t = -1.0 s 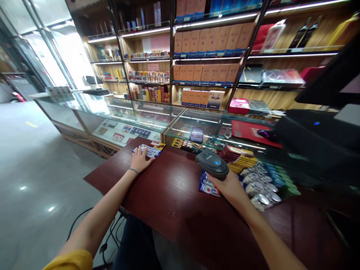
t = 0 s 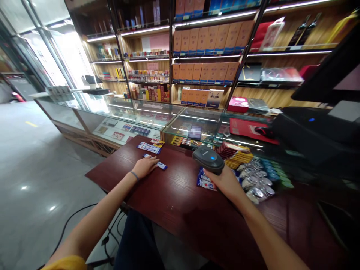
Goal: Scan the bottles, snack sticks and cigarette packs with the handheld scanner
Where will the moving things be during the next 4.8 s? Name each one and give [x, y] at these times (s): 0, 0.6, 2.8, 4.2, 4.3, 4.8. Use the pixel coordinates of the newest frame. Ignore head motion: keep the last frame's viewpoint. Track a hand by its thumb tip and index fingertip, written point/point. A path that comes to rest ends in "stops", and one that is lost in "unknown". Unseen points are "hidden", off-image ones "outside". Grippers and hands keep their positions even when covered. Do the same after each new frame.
black handheld barcode scanner: [209, 159] [216, 156] [296, 156] [210, 161] [208, 161] [207, 161]
blue and white snack stick: [156, 162] [176, 148] [231, 169] hidden hidden hidden
left hand: [157, 165]/[159, 161] [172, 145]/[175, 147] [216, 167]/[221, 165] [153, 153]/[155, 146] [152, 153]/[154, 147] [155, 152]/[155, 151]
right hand: [203, 169]/[203, 159] [209, 166]/[210, 155] [283, 167]/[281, 156] [208, 172]/[207, 161] [206, 173]/[204, 161] [205, 172]/[204, 161]

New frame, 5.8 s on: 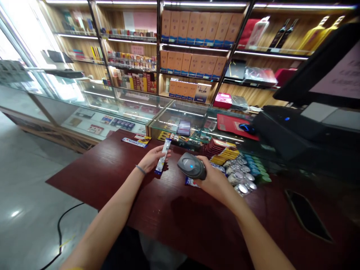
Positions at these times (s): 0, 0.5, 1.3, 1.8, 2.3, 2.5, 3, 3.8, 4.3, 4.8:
black handheld barcode scanner: [192, 166] [194, 165] [242, 153] [287, 154] [305, 154] [294, 154] [269, 153] [205, 158] [206, 158] [193, 167]
blue and white snack stick: [163, 156] [163, 156] [169, 152] [210, 166] [210, 164] [210, 163] [210, 163] hidden hidden hidden
blue and white snack stick: [134, 142] [134, 142] [134, 142] [134, 142] [134, 142] [134, 142] [134, 142] [137, 148] [146, 150] [153, 150]
left hand: [167, 153]/[168, 147] [167, 153]/[169, 147] [173, 152]/[170, 144] [209, 169]/[215, 167] [211, 171]/[218, 170] [213, 172]/[220, 167] [159, 148]/[163, 142] [140, 151]/[143, 145] [145, 151]/[150, 148] [154, 145]/[155, 145]
right hand: [195, 178]/[194, 159] [196, 178]/[196, 164] [237, 165]/[238, 151] [274, 166]/[274, 151] [290, 165]/[289, 150] unknown

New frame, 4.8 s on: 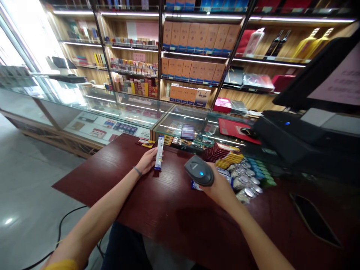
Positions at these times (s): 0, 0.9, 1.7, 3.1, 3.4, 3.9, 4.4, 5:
black handheld barcode scanner: [200, 171] [206, 163] [291, 151] [234, 154] [209, 160] [200, 164] [201, 163] [214, 159]
blue and white snack stick: [159, 154] [159, 151] [218, 166] [212, 166] stops
red and yellow flat pack: [146, 143] [146, 143] [146, 143] [146, 143] [146, 143] [148, 144] [149, 139] [166, 140]
left hand: [159, 150]/[160, 149] [160, 148]/[160, 147] [216, 169]/[219, 166] [173, 149]/[175, 146] [155, 148]/[156, 143] [153, 149]/[152, 143] [148, 141]/[149, 139] [163, 140]/[160, 139]
right hand: [199, 181]/[201, 167] [205, 174]/[208, 164] [273, 161]/[276, 150] [224, 163]/[226, 156] [204, 169]/[205, 161] [196, 171]/[196, 164] [197, 173]/[197, 165] [207, 168]/[210, 156]

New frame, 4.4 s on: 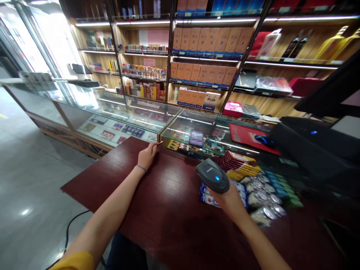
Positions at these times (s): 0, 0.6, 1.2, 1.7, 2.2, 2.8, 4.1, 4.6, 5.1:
black handheld barcode scanner: [213, 175] [227, 171] [212, 180] [224, 174] [304, 167] outside outside [337, 170] outside
red and yellow flat pack: [156, 145] [174, 147] [182, 158] [183, 158] [195, 151] [253, 152] [244, 157] stops
left hand: [155, 147]/[156, 144] [170, 146]/[167, 145] [179, 160]/[175, 156] [182, 161]/[176, 156] [191, 146]/[197, 146] [254, 162]/[263, 153] [198, 174]/[204, 169] [196, 174]/[202, 169] [249, 171]/[260, 162]
right hand: [208, 186]/[207, 177] [220, 182]/[223, 168] [215, 195]/[214, 181] [224, 190]/[225, 175] [288, 179]/[289, 168] outside [328, 183]/[337, 201] [306, 179]/[312, 188] [337, 186]/[345, 191]

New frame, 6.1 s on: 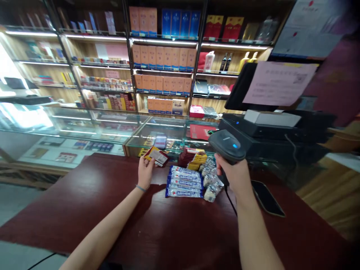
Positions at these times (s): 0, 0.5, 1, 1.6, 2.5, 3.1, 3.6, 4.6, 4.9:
black handheld barcode scanner: [227, 146] [165, 172] [163, 176] [169, 170] [173, 169] [174, 167] [210, 149] [256, 145] [252, 145]
red and yellow flat pack: [156, 157] [138, 161] [139, 161] [112, 151] [117, 160] stops
left hand: [153, 159]/[150, 156] [136, 163]/[133, 164] [135, 163]/[132, 164] [109, 156]/[111, 153] [120, 165]/[122, 161] [119, 165]/[121, 160] [128, 160]/[132, 154] [196, 159]/[204, 154] [190, 152]/[195, 146]
right hand: [213, 154]/[218, 164] [165, 184]/[166, 170] [164, 188]/[164, 176] [168, 181]/[168, 171] [169, 179]/[171, 170] [171, 177]/[173, 169] [199, 158]/[204, 162] [240, 153]/[245, 162] [236, 153]/[242, 163]

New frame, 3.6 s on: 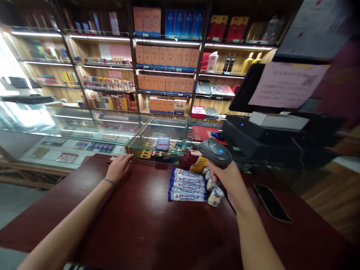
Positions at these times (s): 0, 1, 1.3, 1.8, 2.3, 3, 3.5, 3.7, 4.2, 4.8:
black handheld barcode scanner: [216, 152] [266, 149] [263, 149] [218, 153] [167, 177] [166, 179] [170, 176] [172, 174] stops
red and yellow flat pack: [195, 153] [195, 153] [199, 154] [156, 160] [139, 161] [138, 161] [112, 152] [112, 153] [115, 159] [118, 158]
left hand: [131, 161]/[134, 156] [200, 161]/[208, 156] [194, 154]/[199, 149] [153, 163]/[151, 164] [137, 164]/[135, 165] [136, 164]/[134, 165] [109, 157]/[107, 156] [111, 158]/[111, 155] [117, 164]/[116, 162] [120, 165]/[119, 160]
right hand: [205, 162]/[210, 165] [250, 157]/[255, 167] [245, 158]/[251, 168] [207, 162]/[212, 165] [168, 190]/[169, 174] [168, 192]/[167, 175] [170, 190]/[171, 178] [171, 187]/[172, 177] [173, 185]/[173, 175] [172, 184]/[173, 175]

